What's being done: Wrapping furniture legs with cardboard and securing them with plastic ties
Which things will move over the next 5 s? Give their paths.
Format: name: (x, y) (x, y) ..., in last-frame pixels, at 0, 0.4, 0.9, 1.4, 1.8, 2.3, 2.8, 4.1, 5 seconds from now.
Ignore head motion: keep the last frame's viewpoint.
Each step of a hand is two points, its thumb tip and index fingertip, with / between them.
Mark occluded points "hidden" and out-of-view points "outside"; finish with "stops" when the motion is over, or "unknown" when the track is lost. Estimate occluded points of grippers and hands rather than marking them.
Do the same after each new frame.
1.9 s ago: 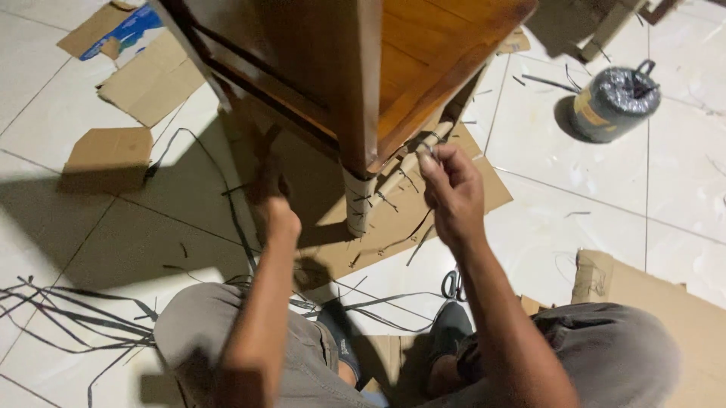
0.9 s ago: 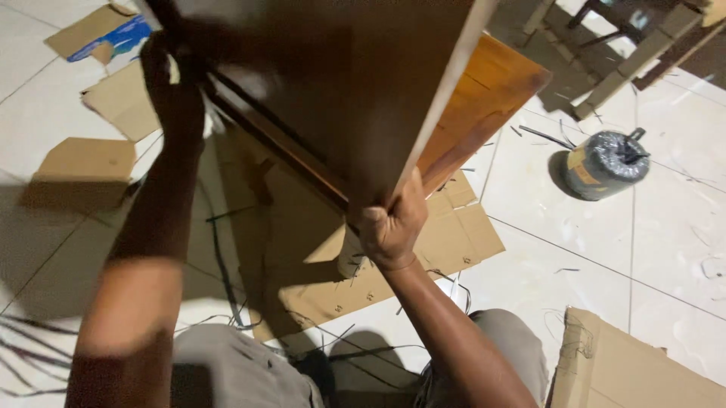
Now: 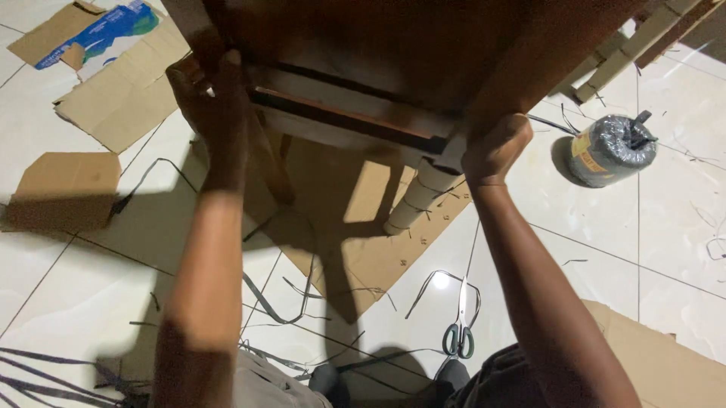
wooden chair: (369, 74) (369, 73) (382, 84) (346, 107) (340, 116) (350, 123) (337, 119) stops
folded cardboard strip: hidden hidden hidden hidden hidden hidden (624, 383) (516, 377) (516, 364)
black plastic tie: hidden hidden hidden (478, 232) (494, 227) (496, 208) (563, 257) (532, 375) (529, 377)
large flat cardboard sheet with printed marks: (346, 210) (345, 206) (374, 223) (367, 240) (379, 243) (374, 242) (391, 222) stops
left hand: (228, 59)/(209, 55) (238, 58)/(230, 35) (307, 147)/(276, 176) (337, 218)/(304, 245) (381, 249)/(353, 276) (435, 250)/(418, 229) (503, 287)/(495, 286) (495, 325)/(496, 320) (498, 328)/(500, 321)
right hand: (515, 123)/(484, 126) (507, 125)/(485, 110) (564, 92)/(552, 72) (466, 117)/(476, 117) (517, 111)/(487, 111) (516, 113)/(491, 122) (584, 185)/(561, 187) (532, 399)/(532, 406) (530, 387)/(532, 393)

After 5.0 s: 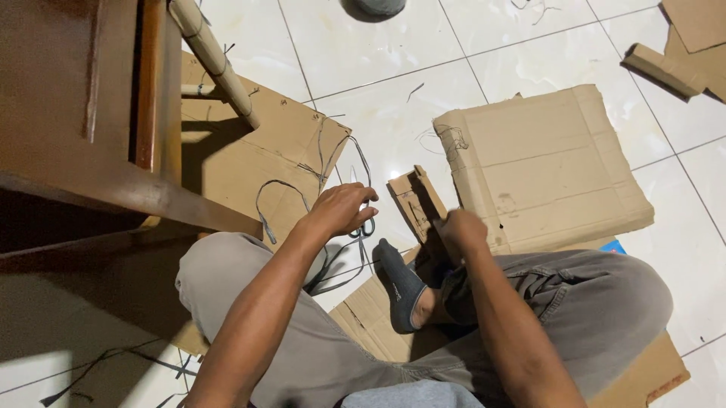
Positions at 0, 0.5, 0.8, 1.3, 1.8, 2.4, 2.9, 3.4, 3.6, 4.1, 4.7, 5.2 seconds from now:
folded cardboard strip: (424, 215) (395, 199) (342, 207) (234, 250) (205, 255) (210, 242) (205, 237) (226, 218) (226, 218) (213, 229) (212, 228) (218, 225)
black plastic tie: (440, 218) (428, 114) (381, 114) (259, 177) (229, 195) (273, 235) (279, 242) (235, 170) (224, 181) (219, 220) hidden hidden
left hand: (371, 211)/(373, 202) (384, 198)/(371, 160) (353, 189)/(345, 178) (237, 245)/(233, 237) (214, 244)/(207, 241) (220, 236)/(213, 230) (241, 220)/(204, 218) (248, 203)/(225, 200) (246, 204)/(233, 198) (239, 206)/(220, 201) (230, 223)/(227, 222) (206, 232)/(214, 232)
right hand: (442, 226)/(450, 227) (419, 131)/(414, 127) (376, 130)/(361, 116) (260, 232)/(247, 196) (215, 239)/(211, 196) (212, 234)/(234, 207) (212, 242)/(235, 214) (230, 156)/(246, 161) (230, 174)/(231, 177) (218, 232)/(198, 204) (196, 243)/(203, 210) (195, 243)/(197, 209)

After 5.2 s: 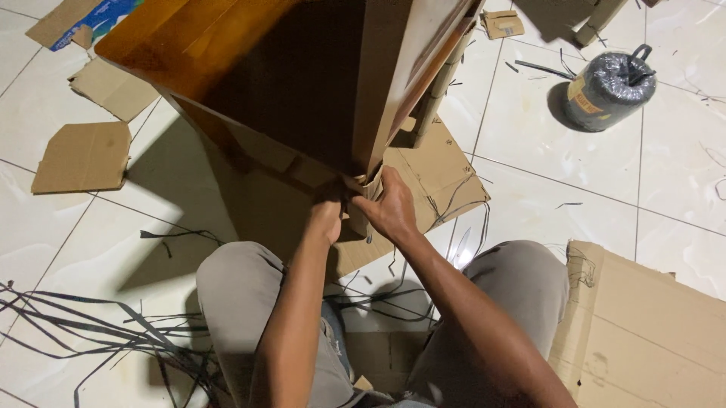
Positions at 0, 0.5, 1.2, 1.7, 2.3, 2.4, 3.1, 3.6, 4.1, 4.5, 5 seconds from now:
black plastic tie: hidden hidden (337, 214) (351, 213) (359, 218) (360, 219) (365, 220) (358, 223) (359, 231) (363, 238) (368, 232)
left hand: (337, 197)/(336, 200) (334, 173)/(333, 175) (349, 210)/(349, 214) (359, 212)/(360, 210) (373, 218)/(371, 220) (373, 217)/(372, 220) (363, 223)/(364, 220) (357, 234)/(357, 222) (360, 222)/(361, 221) (363, 205)/(362, 219) (359, 209)/(366, 216)
right hand: (353, 197)/(371, 176) (354, 199)/(374, 176) (354, 204)/(379, 192) (372, 205)/(381, 190) (374, 237)/(369, 218) (374, 242)/(368, 223) (375, 211)/(376, 210) (357, 214)/(354, 215) (352, 228)/(355, 236) (362, 255)/(368, 260) (386, 264)/(389, 266)

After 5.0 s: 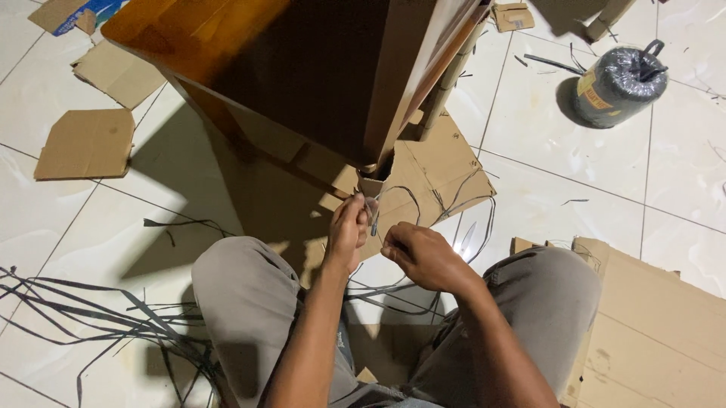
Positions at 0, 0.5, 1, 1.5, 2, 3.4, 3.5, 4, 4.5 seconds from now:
black plastic tie: (373, 221) (359, 196) (368, 213) (358, 209) (359, 206) (362, 208) (363, 208) (366, 207) (363, 198)
left hand: (364, 199)/(371, 206) (358, 192)/(356, 197) (362, 204)/(358, 209) (357, 207)/(361, 205) (362, 212)/(366, 209) (363, 211)/(366, 215) (361, 208)/(363, 213) (364, 194)/(367, 199) (362, 198)/(372, 202)
right hand: (390, 253)/(393, 255) (370, 190)/(387, 164) (361, 186)/(386, 170) (351, 187)/(382, 171) (356, 186)/(383, 166) (364, 201)/(361, 201) (367, 197)/(364, 200) (367, 194)/(365, 202) (373, 201)/(371, 204)

